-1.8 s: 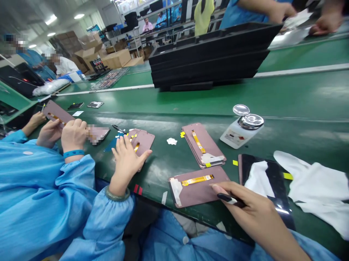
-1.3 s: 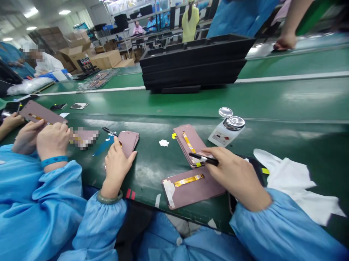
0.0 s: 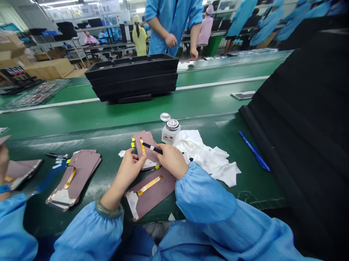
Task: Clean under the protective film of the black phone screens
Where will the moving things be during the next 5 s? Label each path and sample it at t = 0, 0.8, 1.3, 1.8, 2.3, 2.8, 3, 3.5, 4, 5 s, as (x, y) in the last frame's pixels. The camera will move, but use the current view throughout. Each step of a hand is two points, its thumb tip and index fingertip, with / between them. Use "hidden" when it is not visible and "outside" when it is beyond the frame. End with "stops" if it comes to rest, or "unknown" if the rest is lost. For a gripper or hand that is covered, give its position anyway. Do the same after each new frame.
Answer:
black tweezers: (152, 148) (163, 209) (185, 137) (185, 148) (236, 131) (268, 142) (193, 191) (162, 237) (156, 218) (160, 234)
black phone screen with pink back: (146, 149) (153, 194) (144, 196) (140, 190) (141, 190) (150, 194) (156, 194) (116, 205) (119, 244) (119, 228)
bunch of white wipes: (199, 150) (199, 150) (195, 151) (225, 138) stops
white wipe: (187, 167) (187, 167) (187, 167) (187, 167) (187, 167) (253, 127) (245, 130) stops
left hand: (145, 154)/(138, 149) (143, 197)/(138, 185) (139, 190)/(133, 182) (136, 187)/(131, 183) (137, 189)/(133, 182) (144, 186)/(140, 180) (148, 189)/(144, 180) (148, 243)/(116, 184) (116, 202)/(139, 176) (135, 220)/(128, 184)
right hand: (156, 151)/(155, 148) (153, 202)/(158, 213) (187, 140)/(189, 135) (183, 147)/(185, 139) (221, 134)/(228, 127) (239, 141)/(248, 136) (182, 183)/(178, 176) (146, 244)/(135, 214) (145, 212)/(140, 208) (158, 207)/(145, 208)

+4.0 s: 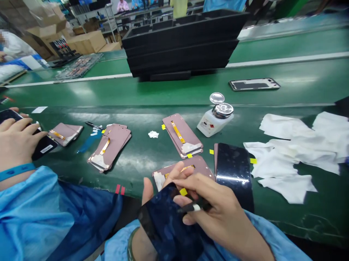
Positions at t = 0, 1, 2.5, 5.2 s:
black tweezers: (194, 207) (201, 226) (196, 220) (280, 176)
black phone screen with pink back: (170, 228) (171, 215) (170, 214) hidden
left hand: (149, 178)/(172, 159) (170, 202)/(158, 163) (173, 203)/(162, 165) unknown
right hand: (180, 197)/(175, 191) (198, 197)/(181, 193) (193, 194)/(180, 193) (236, 170)/(229, 164)

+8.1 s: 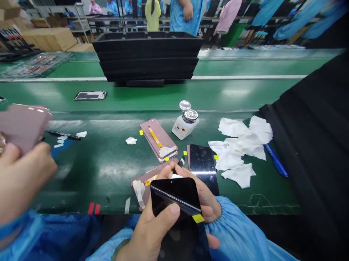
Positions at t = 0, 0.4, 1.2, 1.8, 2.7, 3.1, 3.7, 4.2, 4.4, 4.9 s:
black tweezers: (182, 162) (184, 164) (184, 163) (180, 163) (215, 186) (198, 198) (179, 200) (193, 199) (198, 199) (212, 198)
black phone screen with pink back: (180, 223) (179, 223) (176, 221) (177, 219) (177, 219) (172, 215) (169, 209) (156, 189) (158, 188) (162, 201)
left hand: (182, 200)/(164, 169) (175, 201)/(163, 171) (175, 199)/(165, 169) (173, 196)/(157, 168) (175, 197)/(159, 171) (163, 195)/(166, 172) (114, 153)/(120, 147) (135, 202)/(140, 186) (151, 210)/(153, 192) (165, 207)/(139, 166)
right hand: (176, 164)/(169, 169) (179, 164)/(173, 169) (176, 164)/(169, 166) (172, 162)/(170, 172) (195, 184)/(187, 169) (182, 203)/(178, 182) (176, 186)/(171, 190) (141, 215)/(134, 249) (146, 211)/(138, 236) (186, 199)/(184, 203)

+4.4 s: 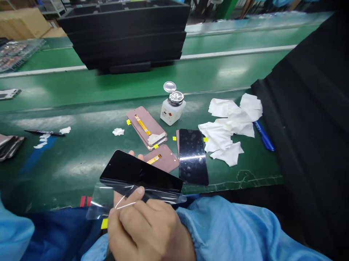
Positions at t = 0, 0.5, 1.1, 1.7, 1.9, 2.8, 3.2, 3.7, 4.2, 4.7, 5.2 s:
black tweezers: (179, 183) (193, 180) (178, 154) (178, 161) (174, 169) (161, 150) (187, 152) (189, 153) (184, 147) (156, 133) (155, 136)
black phone screen with pink back: (142, 177) (149, 188) (156, 194) (154, 183) (155, 189) (156, 190) (116, 170) (70, 152) stops
left hand: (134, 198)/(138, 181) (148, 194)/(125, 158) (145, 179)/(145, 160) (158, 189)/(147, 154) (153, 189)/(149, 160) (149, 187)/(147, 158) (112, 172)/(103, 149) (101, 150)/(87, 132) (158, 185)/(144, 154) (144, 140)/(138, 125) (137, 120)/(138, 121)
right hand: (126, 201)/(120, 224) (168, 184)/(167, 188) (164, 161)/(169, 167) (159, 163)/(159, 164) (160, 167)/(146, 161) (146, 166)/(149, 162) (168, 159)/(171, 135) (173, 153)/(171, 148) (175, 146)/(172, 143) (157, 136)/(152, 127) (157, 138)/(150, 131)

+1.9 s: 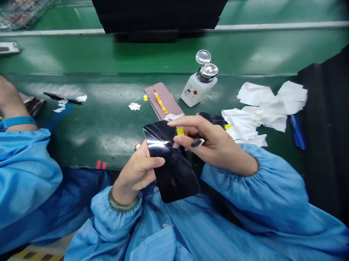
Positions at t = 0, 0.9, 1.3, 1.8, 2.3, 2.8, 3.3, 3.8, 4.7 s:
black tweezers: (197, 143) (181, 124) (208, 131) (208, 134) (203, 128) (172, 111) (171, 114) (170, 116) (175, 182)
black phone screen with pink back: (171, 161) (169, 163) (131, 139) (86, 117) stops
black phone screen with pink back: (164, 102) (164, 102) (164, 102) (164, 102) (164, 102) (159, 99) (161, 100) (162, 97) (147, 146)
left hand: (169, 160)/(166, 134) (164, 158)/(164, 132) (130, 139)/(121, 116) (116, 120)/(103, 99) (168, 161)/(157, 130) (159, 116)/(155, 100) (155, 93)/(155, 95) (157, 100)/(155, 102) (139, 112)/(125, 105)
right hand: (179, 141)/(166, 132) (164, 138)/(164, 137) (186, 136)/(192, 113) (192, 132)/(189, 127) (192, 126)/(189, 124) (174, 114)/(169, 105) (173, 116)/(166, 109) (172, 117)/(167, 107) (161, 159)/(154, 148)

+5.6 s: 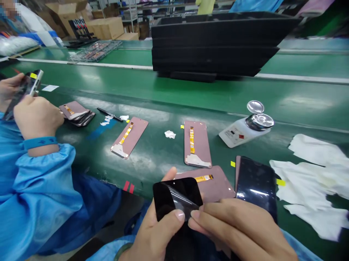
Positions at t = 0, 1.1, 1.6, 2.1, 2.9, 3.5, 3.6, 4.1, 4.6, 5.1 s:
black tweezers: hidden outside outside hidden outside outside outside (253, 169) (239, 169) (235, 169)
black phone screen with pink back: (181, 221) (179, 216) hidden hidden (226, 231) (216, 225) (218, 226) (238, 247) (238, 242) (242, 244)
white wipe: hidden hidden hidden (294, 218) (305, 121) (337, 169) (322, 181) (235, 180) (232, 179) (233, 182)
left hand: (179, 210)/(164, 175) (174, 191)/(162, 174) unknown
right hand: (217, 240)/(191, 224) (230, 242)/(208, 227) outside outside/(326, 236) (316, 107)/(316, 107) (332, 160)/(337, 159) (328, 172)/(335, 175) (241, 166)/(226, 168) (229, 166)/(218, 168) (220, 163)/(218, 178)

